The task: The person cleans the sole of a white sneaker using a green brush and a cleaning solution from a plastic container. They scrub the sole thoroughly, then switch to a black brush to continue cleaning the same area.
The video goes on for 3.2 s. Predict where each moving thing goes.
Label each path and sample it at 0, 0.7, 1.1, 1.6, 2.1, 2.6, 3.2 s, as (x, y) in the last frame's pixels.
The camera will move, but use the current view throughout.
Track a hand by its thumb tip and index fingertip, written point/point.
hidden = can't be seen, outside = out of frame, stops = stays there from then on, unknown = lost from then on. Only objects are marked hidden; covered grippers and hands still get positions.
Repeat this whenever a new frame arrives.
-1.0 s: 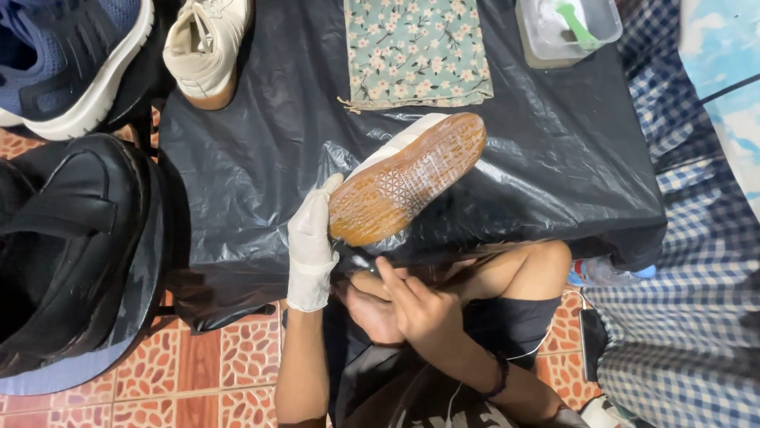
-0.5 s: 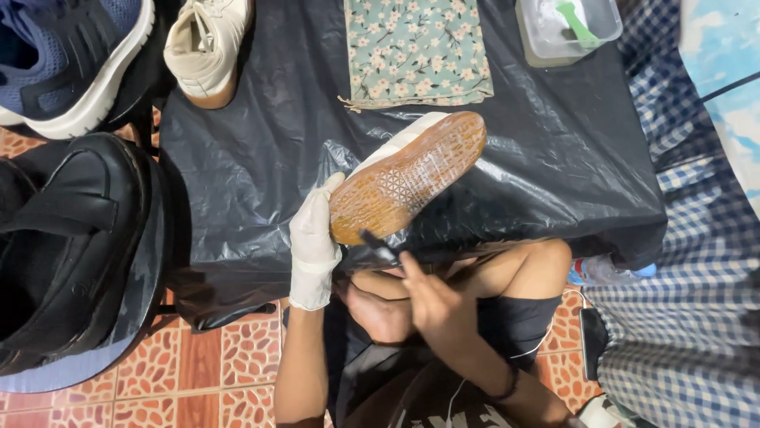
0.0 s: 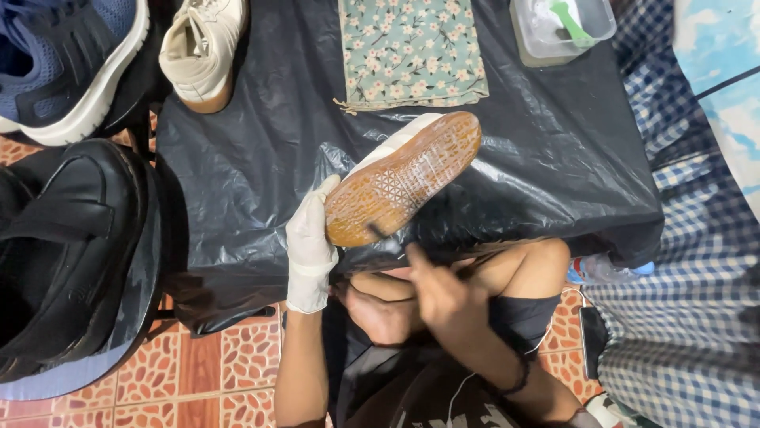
black brush: (392, 240) (439, 218) (412, 231) (433, 226) (408, 208) (426, 227) (422, 229)
left hand: (318, 197)/(339, 184) (322, 198)/(344, 188) (323, 200)/(342, 185) (323, 200)/(345, 189) (324, 199)/(346, 188) (334, 210)/(343, 188) (327, 200)/(345, 189)
right hand: (419, 266)/(411, 245) (458, 248)/(451, 228) (439, 264)/(439, 242) (451, 254)/(444, 232) (431, 236)/(425, 212) (454, 260)/(452, 230) (445, 253)/(441, 232)

